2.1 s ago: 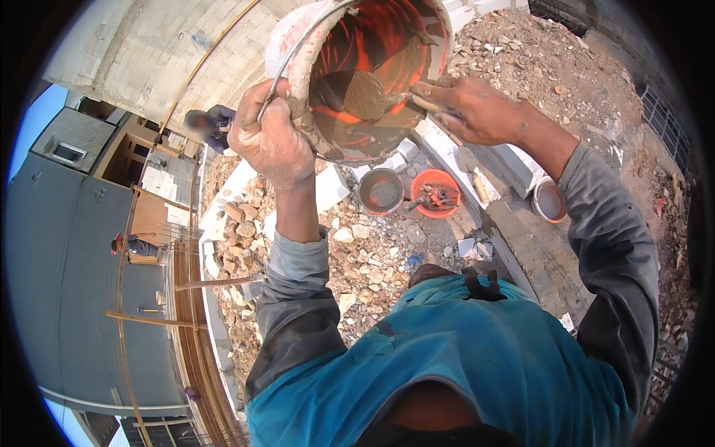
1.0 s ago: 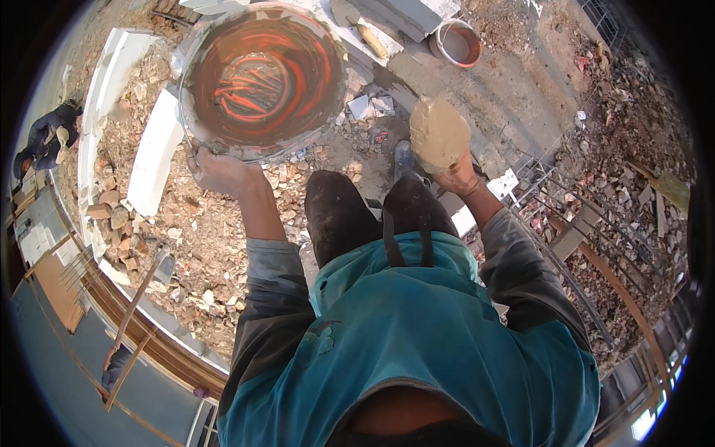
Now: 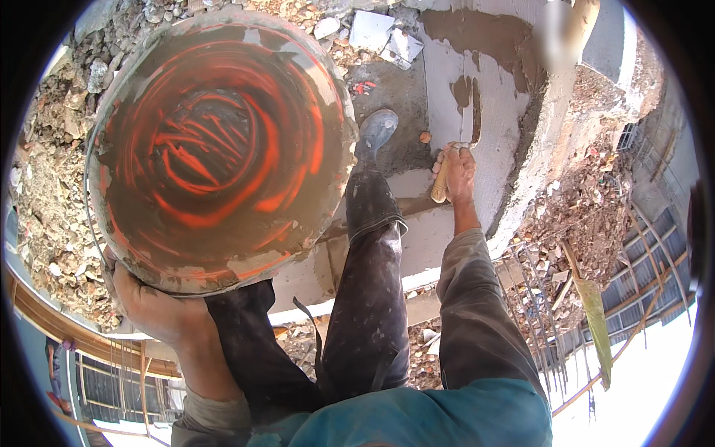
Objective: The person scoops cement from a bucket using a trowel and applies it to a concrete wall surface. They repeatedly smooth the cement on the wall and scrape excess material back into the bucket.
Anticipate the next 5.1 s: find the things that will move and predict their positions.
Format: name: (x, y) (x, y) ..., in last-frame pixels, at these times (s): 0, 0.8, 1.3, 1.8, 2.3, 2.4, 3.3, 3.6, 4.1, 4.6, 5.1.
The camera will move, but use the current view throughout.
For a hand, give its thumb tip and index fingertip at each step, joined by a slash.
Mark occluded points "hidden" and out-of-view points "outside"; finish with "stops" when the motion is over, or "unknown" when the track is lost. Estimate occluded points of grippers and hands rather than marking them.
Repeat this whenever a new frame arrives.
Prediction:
cement-coated orange bucket with wire handle: (221, 151) (218, 164) (238, 163) (242, 175) (235, 179) (234, 177) hidden hidden hidden hidden hidden
wooden-handled cement trowel: (469, 136) (457, 96) (458, 142) (464, 181) (465, 157) (453, 157) (598, 418) (608, 389) hidden hidden hidden
left hand: (172, 248)/(126, 232) (186, 256)/(140, 249) (193, 248)/(141, 240) (196, 250)/(148, 239) (193, 258)/(149, 247) (191, 255)/(148, 244) unknown
right hand: (447, 147)/(444, 147) (445, 98)/(442, 102) (439, 147)/(438, 151) (451, 182)/(446, 186) (443, 157)/(443, 163) (442, 157)/(443, 164) (571, 365)/(611, 354) (577, 357)/(602, 349) unknown

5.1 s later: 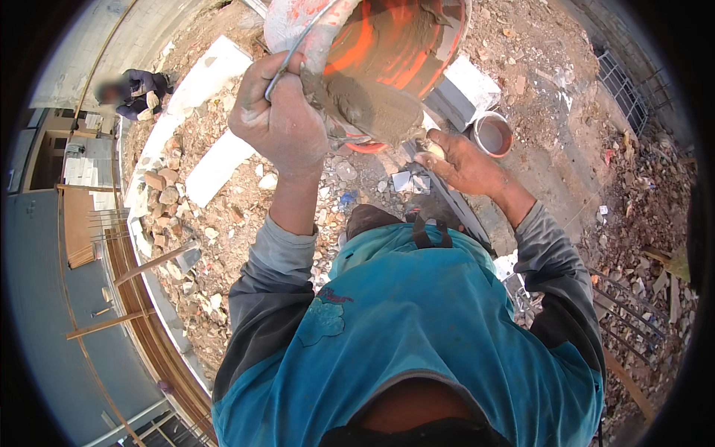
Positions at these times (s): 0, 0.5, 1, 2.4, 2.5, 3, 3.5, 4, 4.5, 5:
cement-coated orange bucket with wire handle: (374, 50) (354, 138) (366, 187) (371, 207) (371, 207) (372, 207) (368, 196) (334, 167) (354, 139) (353, 81)
wooden-handled cement trowel: (393, 121) (458, 219) (455, 244) (455, 229) (455, 223) (446, 216) (372, 188) (365, 143) stops
left hand: (284, 71)/(291, 53) (300, 134)/(300, 125) (338, 174)/(337, 171) (339, 196)/(338, 193) (340, 197)/(340, 194) (340, 201)/(340, 198) (334, 214)/(336, 207) (310, 200)/(303, 191) (323, 153)/(320, 146) (323, 90)/(320, 90)
right hand: (424, 160)/(423, 141) (449, 247)/(449, 245) (440, 247)/(439, 250) (450, 239)/(451, 241) (447, 235)/(449, 238) (437, 228)/(439, 230) (396, 223)/(400, 206) (476, 221)/(483, 207) (527, 227)/(536, 221) unknown

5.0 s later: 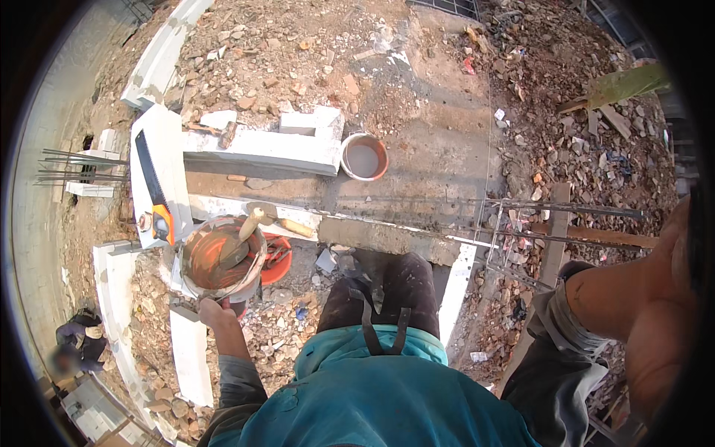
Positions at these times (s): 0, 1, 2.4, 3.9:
cement-coated orange bucket with wire handle: (221, 258) (248, 273) (279, 95) (260, 119)
left hand: (210, 295)/(207, 290) (251, 320)/(246, 315) (281, 125)/(278, 128) (454, 288)/(450, 297)

